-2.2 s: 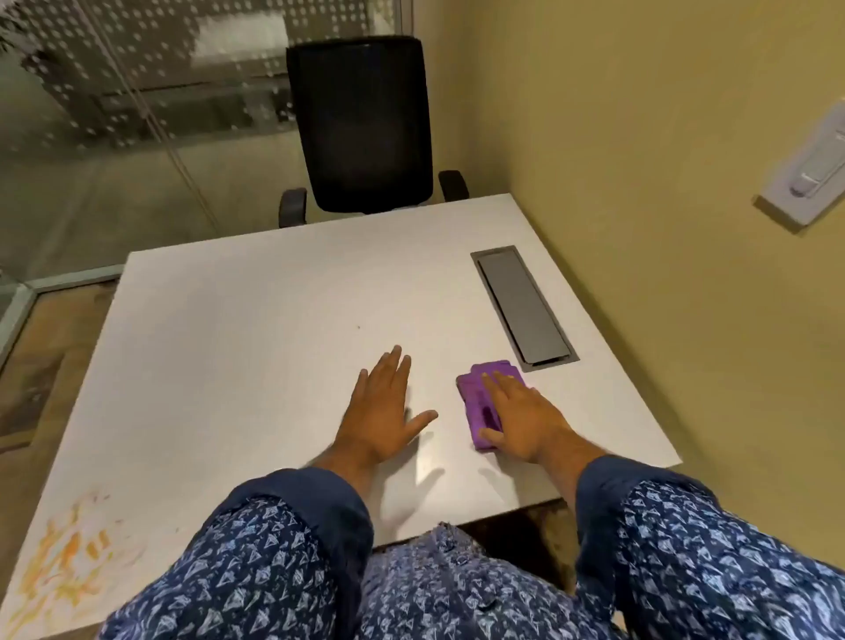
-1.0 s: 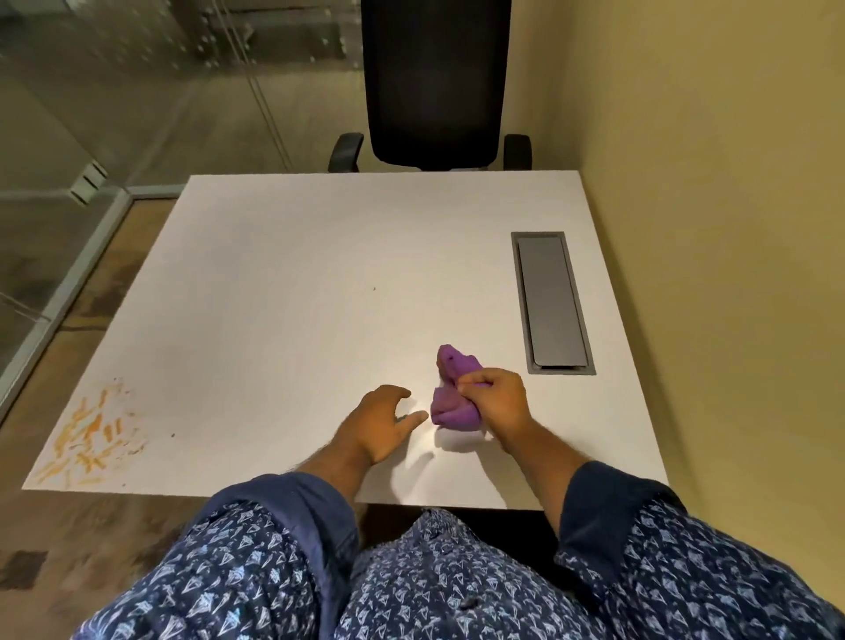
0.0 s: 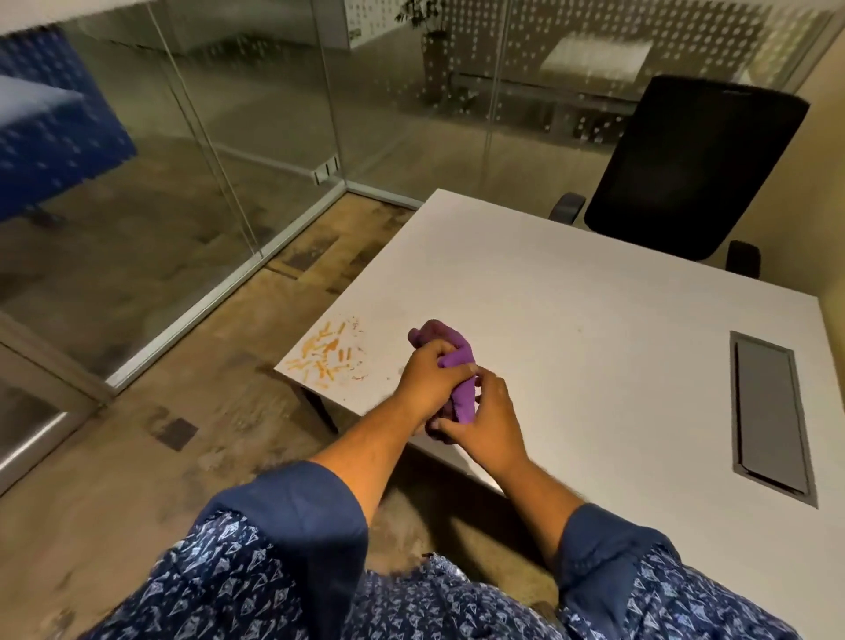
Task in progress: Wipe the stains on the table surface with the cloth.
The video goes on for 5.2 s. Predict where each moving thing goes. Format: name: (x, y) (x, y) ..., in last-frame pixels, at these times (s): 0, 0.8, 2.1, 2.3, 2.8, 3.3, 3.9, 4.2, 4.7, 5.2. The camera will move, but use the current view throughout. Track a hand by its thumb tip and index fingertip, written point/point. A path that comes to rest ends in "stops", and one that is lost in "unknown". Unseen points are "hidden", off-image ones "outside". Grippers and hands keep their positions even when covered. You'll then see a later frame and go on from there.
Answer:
purple cloth: (453, 372) (368, 354) (409, 330) (419, 363) (411, 373) (391, 383) (373, 386) (329, 378) (346, 357) (343, 350)
left hand: (473, 367)/(464, 366) (345, 329)/(343, 320) (335, 298)/(346, 290) (357, 305)/(370, 294) (377, 291)/(392, 286) (383, 298)/(404, 293) (376, 299)/(401, 293) (376, 300)/(400, 292) (377, 294)/(400, 294) (379, 291)/(400, 294)
right hand: (433, 422)/(460, 380) (359, 361)/(368, 339) (377, 327)/(398, 332) (379, 347)/(402, 351) (373, 355)/(393, 361) (353, 365)/(378, 358) (340, 366)/(360, 355) (298, 357)/(321, 347) (315, 327)/(343, 326) (319, 322)/(343, 318)

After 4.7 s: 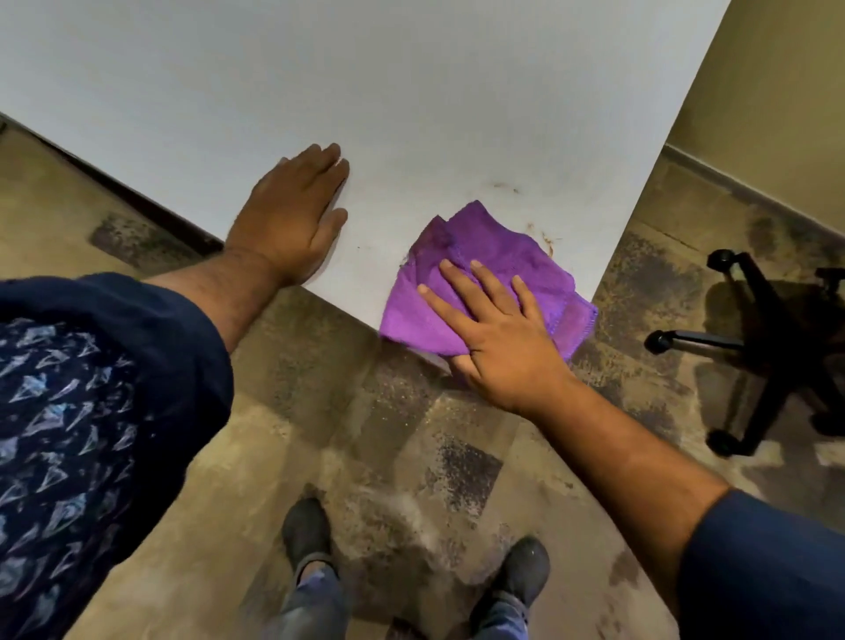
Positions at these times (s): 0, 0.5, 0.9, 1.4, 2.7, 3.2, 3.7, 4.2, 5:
purple cloth: (482, 286) (448, 300) (536, 318) (566, 227) (521, 349) (575, 278) (524, 369) (571, 351) (547, 353)
right hand: (442, 339)/(431, 280) (413, 340)/(401, 287) (550, 324)/(538, 303) (536, 247)/(559, 201) (516, 337)/(520, 308) (590, 248)/(572, 215) (529, 358)/(528, 342) (579, 290)/(585, 295) (573, 327)/(568, 310)

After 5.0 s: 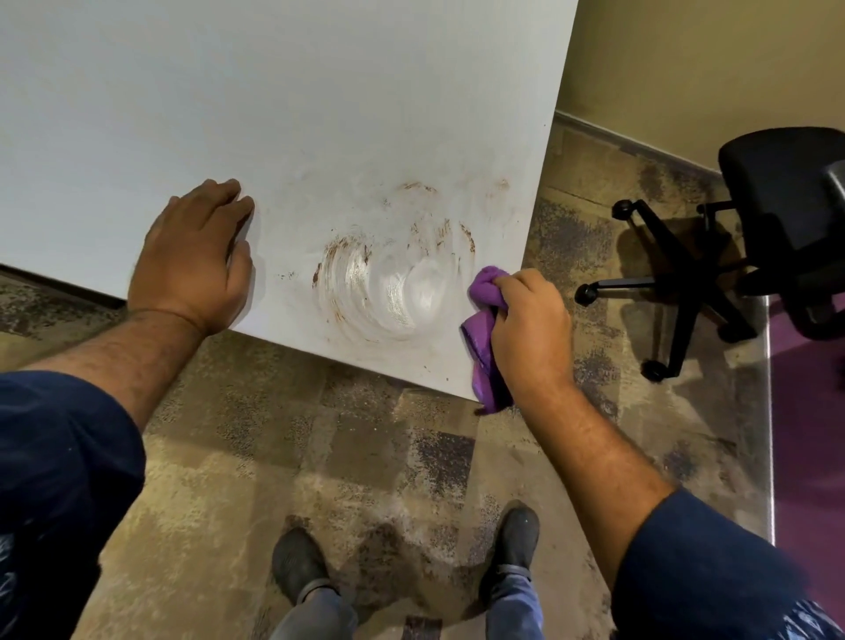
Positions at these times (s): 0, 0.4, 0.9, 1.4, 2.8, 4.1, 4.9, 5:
purple cloth: (488, 338) (470, 416) (418, 262) (357, 346) (481, 282) (354, 297) (391, 268) (351, 339)
right hand: (507, 309)/(499, 293) (478, 326)/(459, 309) (381, 260)/(364, 242) (329, 298)/(319, 292) (476, 223)/(466, 202) (297, 288)/(314, 250) (399, 226)/(392, 218) (352, 306)/(346, 291)

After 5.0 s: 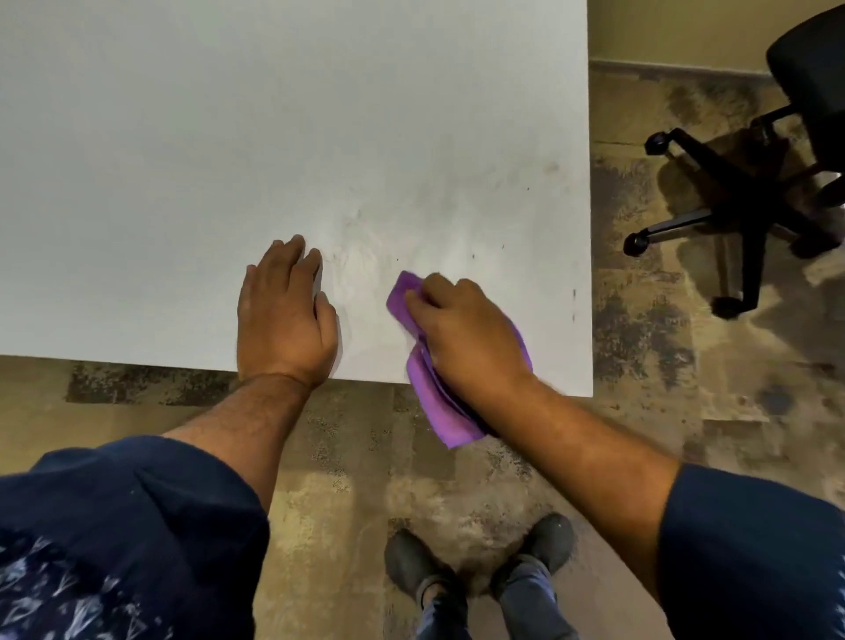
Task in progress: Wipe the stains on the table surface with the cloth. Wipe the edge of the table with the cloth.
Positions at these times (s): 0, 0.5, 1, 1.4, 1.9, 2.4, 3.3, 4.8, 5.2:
purple cloth: (442, 363) (574, 222) (568, 352) (565, 434) (488, 506) (471, 496) (459, 484) (466, 403) (421, 446)
left hand: (312, 296)/(305, 253) (313, 294)/(305, 256) (312, 294)/(305, 256) (312, 295)/(308, 256) (312, 291)/(313, 257) (353, 318)/(367, 287) (421, 415)/(460, 333) (402, 338)/(437, 317) (401, 307)/(418, 267)
right hand: (435, 330)/(427, 317) (582, 162)/(580, 145) (572, 307)/(568, 304) (578, 404)/(548, 383) (507, 461)/(518, 427) (510, 470)/(522, 467) (500, 489)/(511, 488) (457, 405)/(466, 397) (480, 441)/(501, 442)

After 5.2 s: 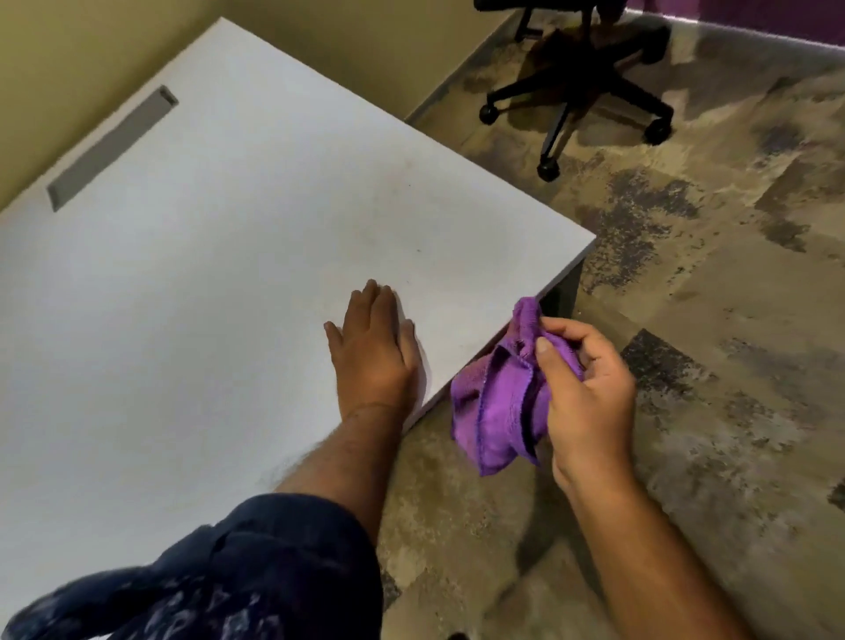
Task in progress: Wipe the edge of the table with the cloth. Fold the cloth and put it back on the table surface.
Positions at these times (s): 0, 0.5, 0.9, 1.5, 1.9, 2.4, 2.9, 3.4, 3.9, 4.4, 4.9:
purple cloth: (510, 389) (564, 256) (553, 165) (563, 116) (580, 122) (527, 172) (535, 210) (641, 307) (650, 201) outside outside
left hand: (401, 325)/(387, 292) (398, 315)/(369, 287) (401, 311)/(368, 286) (471, 129)/(432, 133) (446, 131)/(412, 132) (441, 147)/(413, 151) (432, 154)/(422, 164) (442, 148)/(431, 151) (529, 220)/(516, 199) outside outside
right hand: (546, 340)/(554, 317) (578, 167)/(561, 182) (533, 79)/(525, 105) (545, 78)/(543, 75) (586, 119)/(555, 100) (522, 164)/(497, 147) (557, 221)/(535, 207) (656, 302)/(630, 316) (643, 178)/(613, 164) outside outside

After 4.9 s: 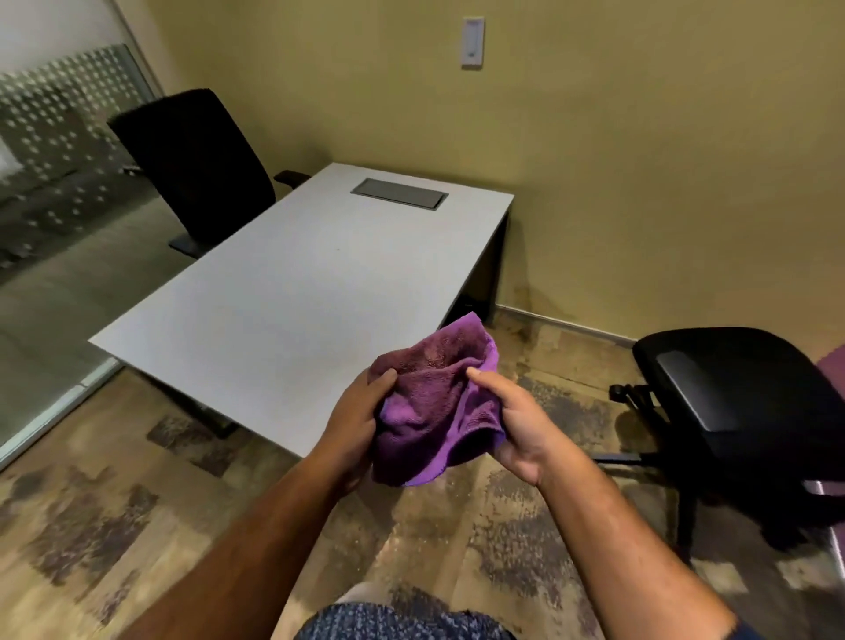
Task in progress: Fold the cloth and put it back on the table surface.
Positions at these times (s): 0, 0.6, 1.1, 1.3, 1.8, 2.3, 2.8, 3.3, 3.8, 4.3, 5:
purple cloth: (436, 400) (453, 305) (458, 242) (470, 219) (483, 182) (447, 142) (446, 135) (448, 139) (449, 163) (437, 161) (440, 154)
left hand: (393, 374)/(407, 365) (427, 309)/(432, 279) (436, 211)/(442, 202) (441, 185)/(444, 187) (458, 155)/(453, 166) (437, 137)/(412, 114) (416, 147)/(429, 146) (422, 136)/(431, 138) (415, 172)/(421, 168) (415, 152)/(422, 168) (441, 145)/(413, 138)
right hand: (469, 374)/(446, 371) (498, 273)/(477, 281) (493, 219)/(471, 220) (499, 201)/(481, 204) (505, 178)/(480, 174) (469, 145)/(459, 137) (457, 113)/(455, 110) (461, 136)/(450, 127) (459, 156)/(439, 152) (440, 155)/(430, 150) (448, 161)/(430, 139)

